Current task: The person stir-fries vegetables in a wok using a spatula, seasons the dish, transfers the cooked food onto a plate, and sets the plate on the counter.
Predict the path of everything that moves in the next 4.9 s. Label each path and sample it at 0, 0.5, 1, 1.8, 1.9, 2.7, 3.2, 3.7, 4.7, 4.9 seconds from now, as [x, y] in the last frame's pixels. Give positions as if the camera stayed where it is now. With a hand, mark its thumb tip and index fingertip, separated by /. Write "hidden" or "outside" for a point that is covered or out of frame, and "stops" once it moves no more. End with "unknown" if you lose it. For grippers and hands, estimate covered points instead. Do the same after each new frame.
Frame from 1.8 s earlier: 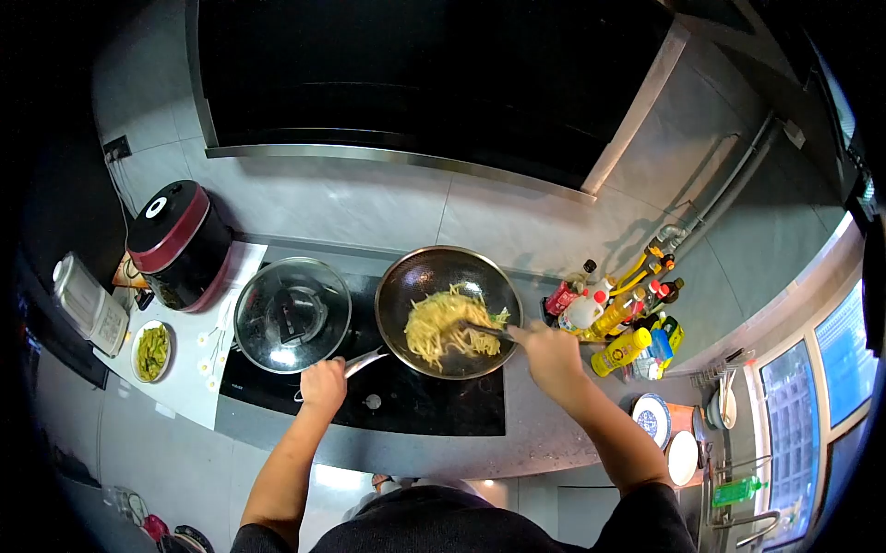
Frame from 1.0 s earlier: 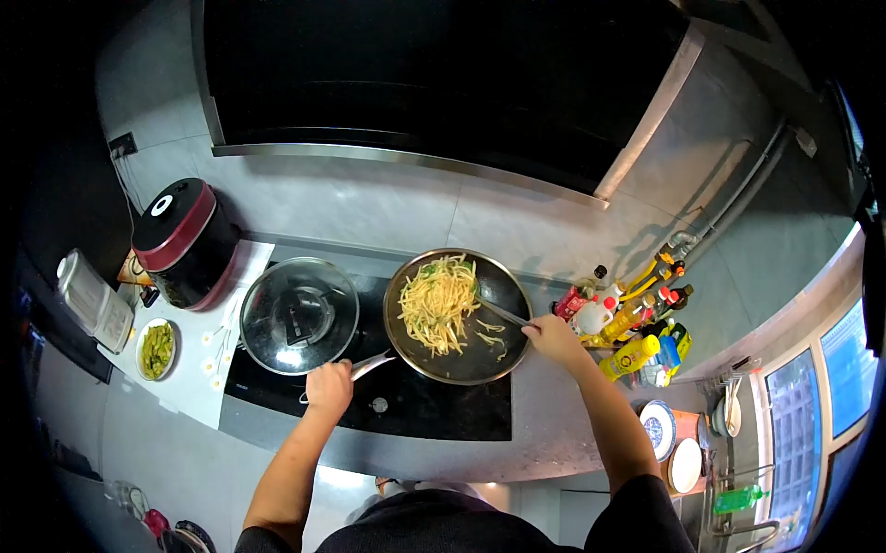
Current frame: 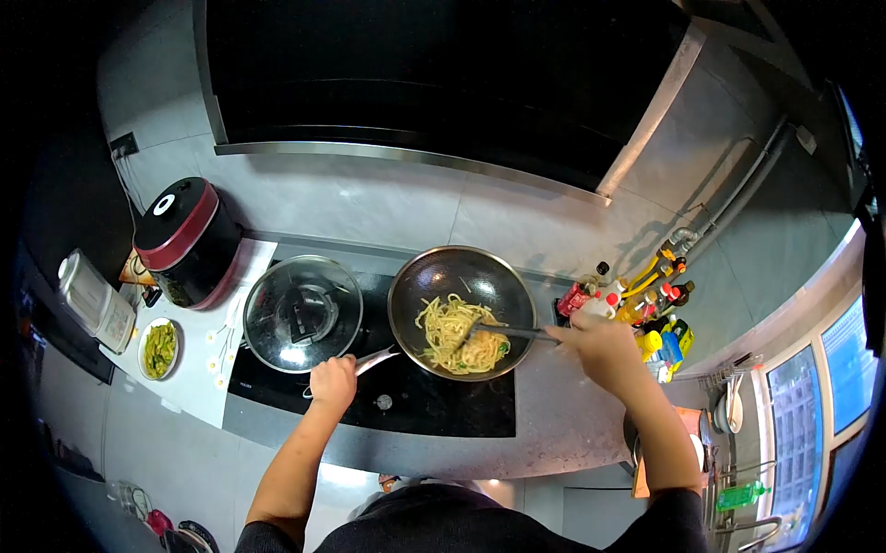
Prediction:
metal spatula: [509, 330] [501, 331] [480, 341] [483, 366] stops
blue and white patterned plate: [659, 425] [659, 425] [659, 425] [659, 425] [659, 425] [659, 425] [660, 428] [681, 434] [715, 481] [686, 463]
stove knob: hidden hidden hidden [378, 394] [378, 399] [414, 413] hidden hidden hidden hidden
left hand: [349, 372]/[345, 369] [349, 369]/[346, 362] [363, 411]/[378, 393] [342, 437]/[348, 421] [344, 437]/[351, 421] [526, 468]/[547, 450] [627, 467]/[630, 450] [670, 445]/[665, 437] [709, 476]/[699, 480] [672, 468]/[662, 470]
right hand: [581, 346]/[553, 332] [546, 368]/[530, 342] [495, 391]/[488, 368] [375, 411]/[390, 398] [373, 411]/[394, 402] [554, 446]/[546, 454] [659, 449]/[650, 450] [675, 460]/[669, 456] [703, 507]/[700, 503] [687, 487]/[681, 486]

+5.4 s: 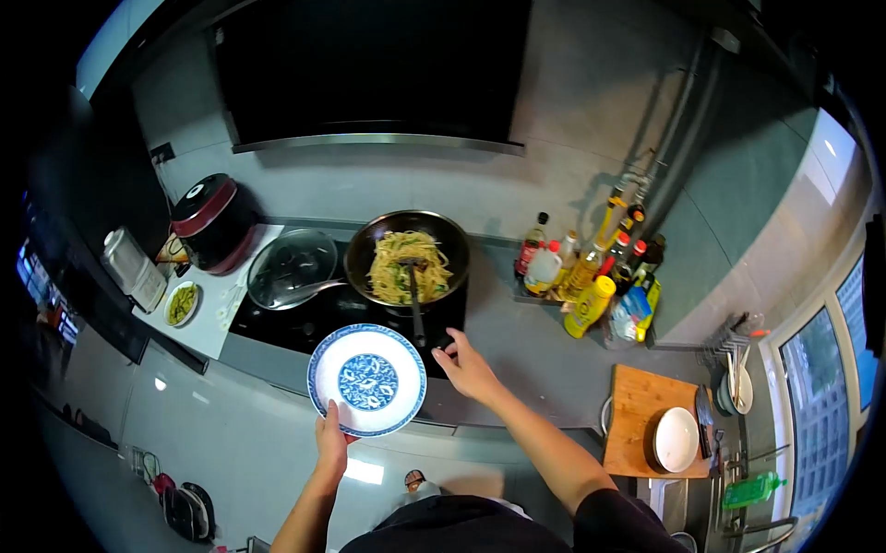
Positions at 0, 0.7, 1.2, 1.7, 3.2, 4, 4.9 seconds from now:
metal spatula: [415, 297] [443, 280] [433, 243] [435, 255] [405, 259] [423, 244] [424, 272]
blue and white patterned plate: [367, 380] [325, 345] [341, 316] [333, 305] [317, 298] [323, 299] [324, 292]
stir-fried shredded vegetables: [408, 268] [408, 268] [401, 264] [397, 266] [401, 260] [393, 257] [399, 263]
left hand: [330, 401]/[342, 399] [297, 367]/[313, 368] [310, 336]/[324, 340] [298, 320]/[312, 325] [283, 313]/[297, 322] [288, 312]/[303, 320] [290, 304]/[306, 311]
right hand: [436, 352]/[450, 333] [471, 286]/[462, 277] [460, 245]/[455, 242] [453, 262]/[460, 264] [432, 266]/[428, 259] [448, 245]/[438, 240] [443, 271]/[449, 283]

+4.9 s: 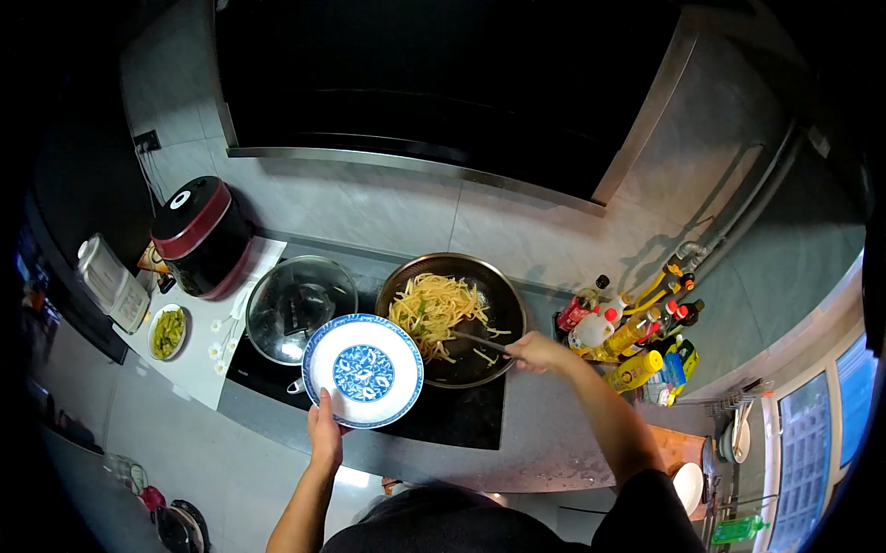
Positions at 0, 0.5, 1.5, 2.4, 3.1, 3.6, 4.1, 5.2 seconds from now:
metal spatula: [479, 341] [496, 344] [499, 334] [529, 317] [484, 325] [518, 325] [501, 337] [521, 353]
blue and white patterned plate: [363, 372] [369, 360] [422, 338] [401, 353] [376, 361] [394, 346] [423, 337] [375, 367]
stir-fried shredded vegetables: [435, 311] [438, 310] [428, 332] [406, 357] [380, 366] [398, 351] [429, 336] [380, 370]
left hand: [321, 390]/[338, 390] [331, 378]/[348, 381] [382, 349]/[401, 356] [360, 367]/[382, 373] [333, 380]/[354, 384] [355, 357]/[375, 364] [380, 350]/[404, 356] [330, 385]/[353, 389]
right hand: [507, 349]/[511, 362] [528, 364]/[522, 373] [554, 381]/[557, 362] [575, 357]/[578, 342] [511, 340]/[510, 347] [559, 347]/[556, 353] [551, 385]/[557, 361] [552, 352]/[567, 360]

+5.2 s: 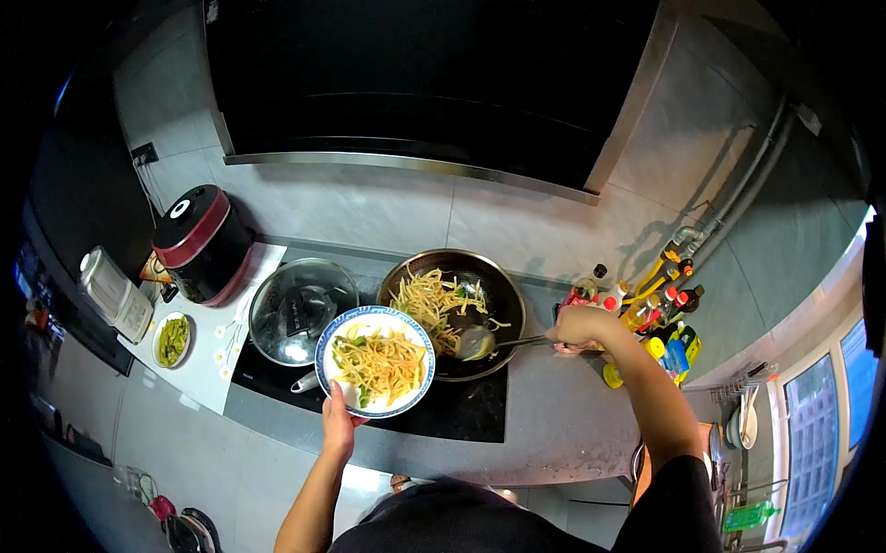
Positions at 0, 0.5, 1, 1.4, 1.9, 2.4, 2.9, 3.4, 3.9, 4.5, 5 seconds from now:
metal spatula: [518, 343] [477, 329] [511, 320] [506, 344] [530, 320] [510, 314] [470, 330] [512, 318] [509, 320] [506, 313] [485, 285]
blue and white patterned plate: [375, 362] [362, 365] [405, 336] [422, 333] [391, 352] [371, 365] [369, 365] [384, 351] [418, 333] [409, 337] [379, 360]
stir-fried shredded vegetables: [379, 365] [366, 368] [412, 336] [425, 336] [394, 354] [375, 367] [372, 367] [387, 355] [420, 332] [412, 339] [382, 360]
left hand: [331, 381]/[354, 385] [319, 386]/[342, 387] [365, 348]/[387, 355] [379, 345]/[402, 352] [347, 368]/[371, 372] [326, 384]/[353, 385] [323, 384]/[351, 386] [343, 368]/[368, 373] [372, 348]/[398, 352] [365, 354]/[389, 355] [331, 379]/[358, 379]
right hand: [549, 340]/[565, 348] [510, 345]/[509, 357] [567, 344]/[565, 356] [559, 364]/[565, 365] [564, 330]/[572, 329] [546, 322]/[550, 322] [499, 341]/[496, 351] [557, 341]/[556, 348] [559, 360]/[562, 346] [562, 354]/[564, 335] [511, 303]/[514, 299]

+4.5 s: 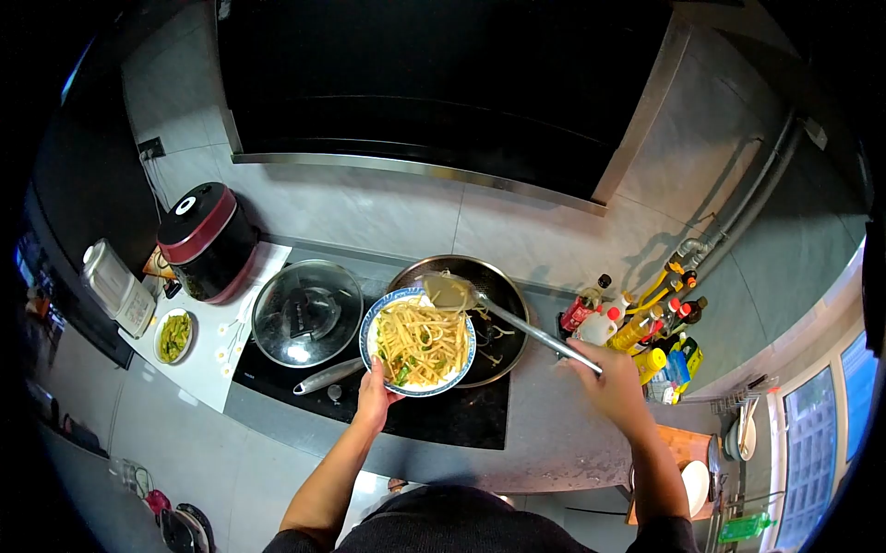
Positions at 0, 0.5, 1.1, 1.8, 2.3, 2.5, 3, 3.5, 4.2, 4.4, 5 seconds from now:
metal spatula: [515, 321] [493, 293] [469, 329] [487, 323] [491, 333] [500, 339] [500, 339] [500, 339] [500, 339] [492, 335] [478, 357]
blue and white patterned plate: [418, 343] [386, 365] [369, 374] [372, 377] [380, 377] [394, 382] [535, 431] [566, 437] stops
stir-fried shredded vegetables: [421, 344] [388, 367] [373, 375] [376, 379] [382, 379] [397, 384] [537, 433] [567, 440] stops
left hand: [374, 358]/[397, 360] [339, 382]/[365, 383] [321, 393]/[347, 389] [321, 396]/[348, 392] [325, 387]/[353, 389] [340, 392]/[365, 392] [501, 427]/[513, 436] [553, 429]/[543, 441] [475, 418]/[474, 400] [386, 394]/[379, 365] [357, 381]/[340, 370]
right hand: [571, 362]/[573, 343] [519, 311]/[522, 308] [504, 356]/[494, 334] [522, 370]/[508, 336] [517, 380]/[513, 351] [526, 379]/[542, 348] [594, 447]/[586, 438] [594, 459]/[595, 444] [563, 374]/[565, 345] [538, 367]/[529, 340] [519, 393]/[508, 368]

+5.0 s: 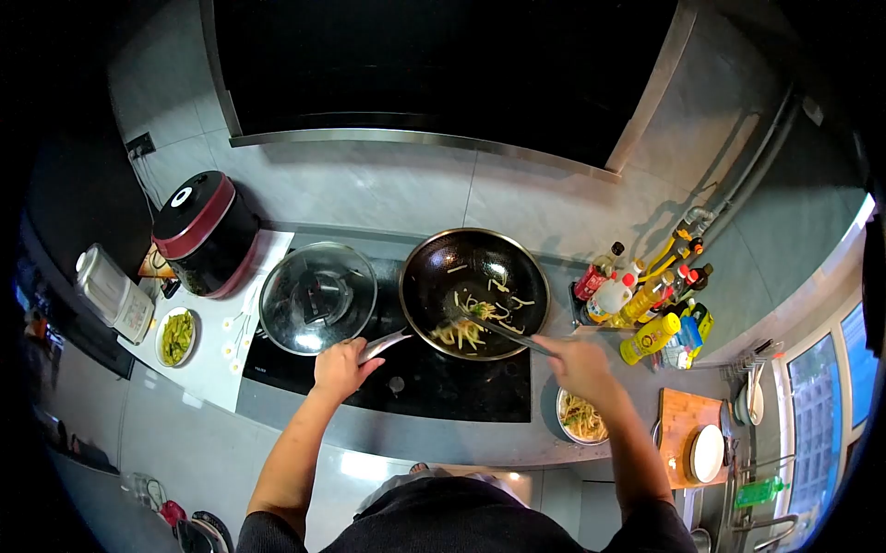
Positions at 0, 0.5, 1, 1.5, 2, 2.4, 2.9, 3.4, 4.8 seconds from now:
dark wok with steel handle: [473, 294] [476, 293] [474, 293] [501, 302] [559, 331] [576, 335] [568, 336] [572, 327] [583, 318]
metal spatula: [501, 329] [512, 329] [500, 303] [554, 305] [630, 372] [641, 411] [632, 415] [632, 404] [640, 404]
left hand: [381, 362]/[361, 352] [395, 376]/[376, 359] [403, 384]/[386, 385] [454, 435]/[435, 432] [527, 476]/[512, 471] [545, 481]/[532, 482] [541, 481]/[527, 483] [537, 471]/[526, 471] [544, 456]/[535, 460]
right hand: [551, 361]/[539, 336] [544, 354]/[533, 330] [540, 347]/[524, 315] [604, 372]/[596, 341] [665, 440]/[673, 418] [682, 467]/[683, 450] [688, 457]/[682, 441] [676, 462]/[674, 439] [689, 462]/[687, 441]

